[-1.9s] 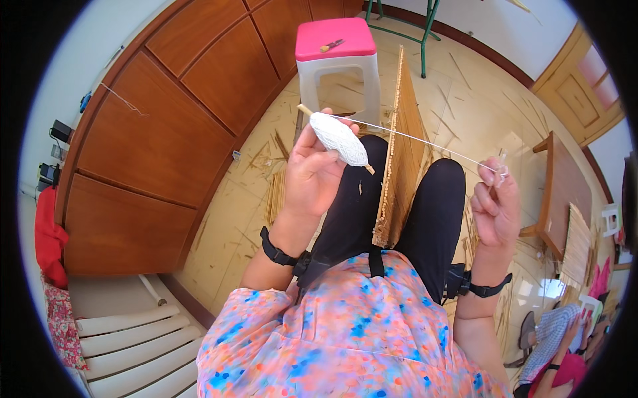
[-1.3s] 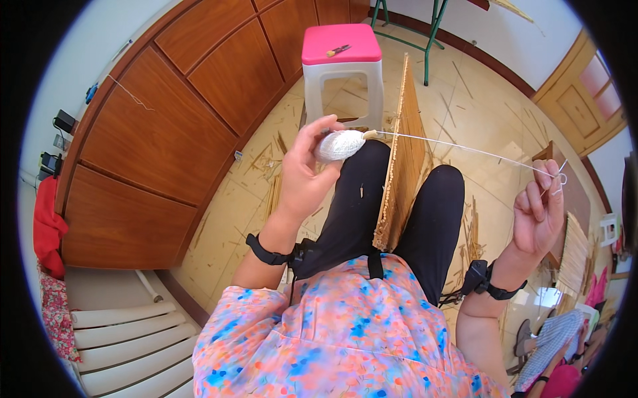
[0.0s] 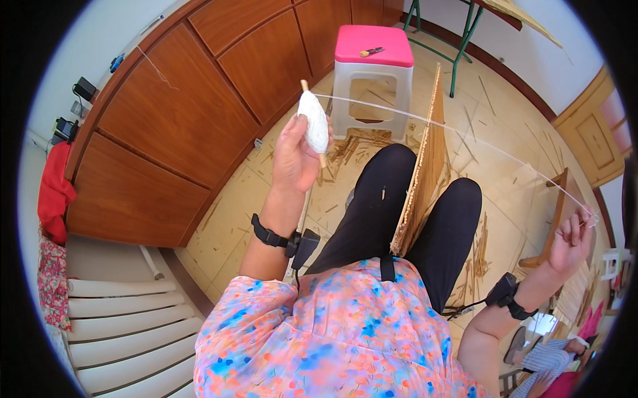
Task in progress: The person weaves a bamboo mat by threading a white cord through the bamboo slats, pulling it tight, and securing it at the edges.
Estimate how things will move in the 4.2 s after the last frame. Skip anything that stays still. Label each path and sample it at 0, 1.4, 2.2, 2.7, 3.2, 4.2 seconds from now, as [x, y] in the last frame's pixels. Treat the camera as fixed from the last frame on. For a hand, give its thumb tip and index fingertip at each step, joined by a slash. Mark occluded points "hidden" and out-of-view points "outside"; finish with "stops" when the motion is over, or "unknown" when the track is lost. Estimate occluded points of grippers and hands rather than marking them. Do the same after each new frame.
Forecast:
spool of white cord: [313, 122] [274, 149] [238, 134] [238, 139] [208, 119] [390, 96]
length of white cord: [459, 132] [441, 170] [422, 181] [416, 200] [405, 194] [415, 203]
left hand: [299, 117]/[310, 109] [280, 156]/[283, 141] [230, 121]/[242, 123] [244, 152]/[245, 138] [191, 112]/[206, 110] [350, 54]/[410, 70]
right hand: [591, 221]/[590, 212] [597, 228]/[594, 226] [583, 253]/[581, 252] [580, 292]/[583, 284] [576, 298]/[576, 294] [422, 210]/[398, 164]

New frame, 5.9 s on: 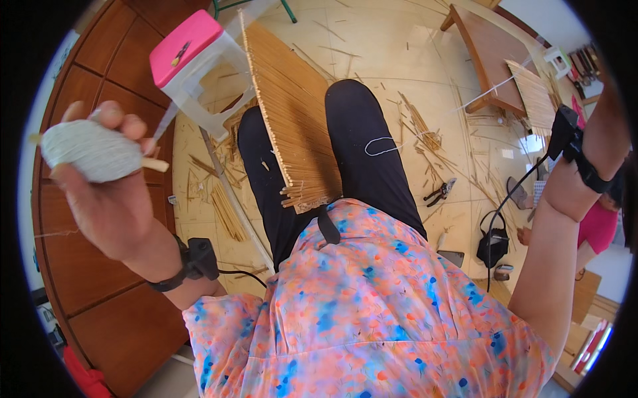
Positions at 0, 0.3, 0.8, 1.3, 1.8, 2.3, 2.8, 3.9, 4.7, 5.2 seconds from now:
spool of white cord: [93, 151] [186, 107] [182, 72] [161, 131] [137, 121] [174, 126] [226, 130] [229, 75] [227, 71] [233, 71]
bamboo slat mat: [291, 119] [291, 119] [291, 119] [291, 119] [291, 119] [291, 119] [291, 119] [277, 95] stops
length of white cord: [381, 146] [351, 128] [259, 109] [245, 88] [302, 103] [285, 121] [354, 116] [359, 124] [345, 118] [355, 122]
left hand: [59, 186]/[88, 106] [174, 96]/[191, 81] [154, 67]/[181, 51] [153, 123]/[165, 115] [125, 124]/[139, 97] [165, 130]/[175, 96] [242, 143]/[248, 129] [243, 77]/[244, 79] [247, 73]/[244, 75] [250, 77]/[250, 79]
right hand: [554, 26]/outside [494, 58]/[480, 30] [282, 137]/[273, 141] [275, 95]/[273, 101] [357, 101]/[323, 78] [324, 105]/[322, 107] [264, 143]/[262, 145] [273, 131]/[278, 95] stops

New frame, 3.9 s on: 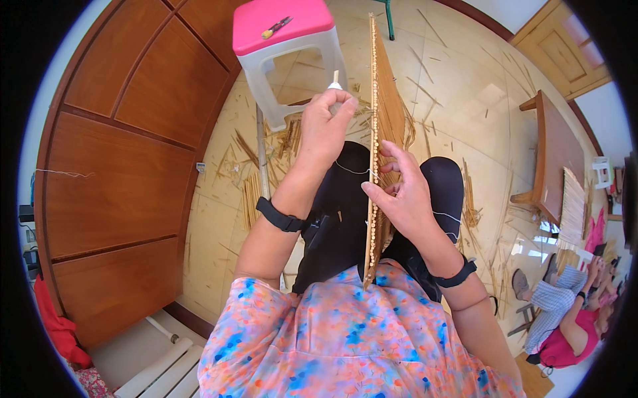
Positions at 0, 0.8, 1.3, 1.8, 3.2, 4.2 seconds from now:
spool of white cord: [335, 90] [339, 88] [342, 88] [342, 88] [458, 235] [486, 220]
small thread snips with yellow handle: [276, 27] [276, 27] [276, 27] [276, 27] [281, 28] [281, 114]
bamboo slat mat: [382, 144] [384, 141] [384, 140] [385, 140] [391, 127] [391, 127]
length of white cord: [447, 216] [445, 215] [446, 215] [447, 215] [402, 194] [427, 209]
left hand: [351, 101]/[349, 103] [363, 105]/[356, 103] [360, 107]/[356, 107] [358, 100]/[357, 102] [282, 40]/[273, 25] [282, 130]/[294, 107]
right hand: [365, 186]/[383, 145] [370, 186]/[383, 148] [367, 187]/[383, 148] [367, 187]/[384, 146] [493, 221]/[460, 192] [508, 192]/[480, 180]

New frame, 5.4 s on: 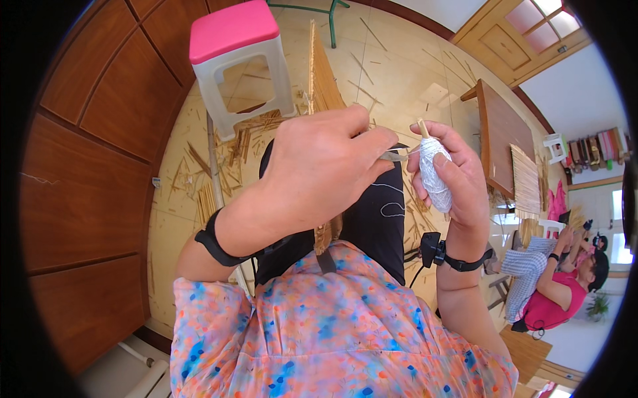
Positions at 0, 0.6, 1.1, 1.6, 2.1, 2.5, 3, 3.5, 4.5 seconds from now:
spool of white cord: [435, 173] [438, 174] [435, 168] [434, 170] [441, 170] [453, 177] [409, 261] [384, 298] hidden
small thread snips with yellow handle: [393, 154] [407, 153] [398, 146] [403, 151] [396, 151] [279, 109] [195, 84] [207, 68] hidden
left hand: [374, 162]/[384, 141] [379, 161]/[394, 145] [372, 153]/[384, 138] [374, 154]/[388, 139] [378, 159]/[390, 138] [297, 111]/[310, 90] [217, 78]/[219, 77] [244, 54]/[241, 64] [250, 92]/[252, 97]
right hand: [434, 157]/[416, 128] [435, 154]/[415, 134] [429, 146]/[408, 132] [427, 150]/[405, 130] [442, 142]/[412, 132] [463, 152]/[437, 151] [415, 247]/[408, 251] [393, 294]/[389, 296] [420, 256]/[426, 258]

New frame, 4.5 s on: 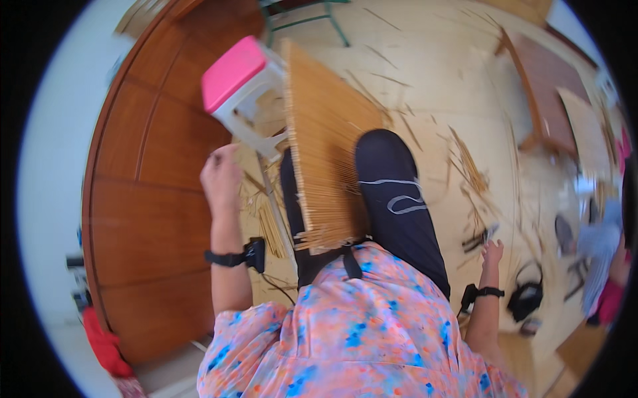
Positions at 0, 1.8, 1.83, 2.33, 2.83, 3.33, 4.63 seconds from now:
bamboo slat mat: [324, 149] [320, 136] [321, 134] [328, 132] [327, 131] [327, 131] [332, 131]
left hand: [227, 146]/[234, 147] [291, 78]/[302, 82] [290, 79]/[302, 82] [317, 75]/[318, 71] [316, 65]/[320, 72] [306, 80]/[312, 76] [325, 81]/[323, 75]
right hand: [488, 242]/[496, 242] [316, 85]/[327, 72] [318, 84]/[328, 71] [329, 77]/[338, 66] [329, 78]/[335, 66] [330, 79]/[339, 66] [335, 78]/[343, 67]

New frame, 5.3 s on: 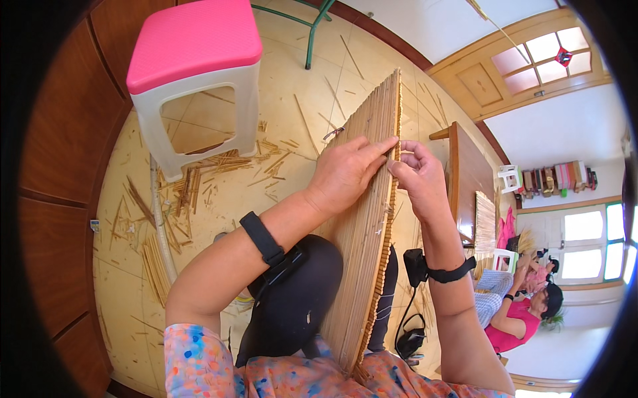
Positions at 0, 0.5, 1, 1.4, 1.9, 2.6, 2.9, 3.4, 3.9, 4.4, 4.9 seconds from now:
small thread snips with yellow handle: [390, 147] [387, 150] [387, 148] [375, 130] [255, 107] [365, 141] [355, 138] [176, 46] [155, 35] [173, 55] [173, 55]
bamboo slat mat: [361, 224] [361, 223] [360, 223] [361, 221] [356, 214] [359, 220] [357, 219] [351, 207] [353, 209] [349, 210] [346, 210]
left hand: [376, 161]/[393, 139] [374, 161]/[390, 139] [377, 161]/[386, 139] [363, 146]/[371, 126] [268, 109]/[262, 99] [384, 142]/[374, 144] [369, 142]/[364, 134] [182, 55]/[178, 41] [181, 48]/[176, 25] [354, 136]/[356, 132] [346, 113]/[336, 125]
right hand: [391, 163]/[394, 148] [389, 163]/[393, 148] [390, 163]/[393, 148] [390, 163]/[393, 148] [390, 162]/[394, 147] [388, 161]/[392, 147] [385, 161]/[389, 145] [381, 159]/[383, 145] [381, 158]/[382, 144] [374, 165]/[367, 146] [351, 208]/[351, 162]

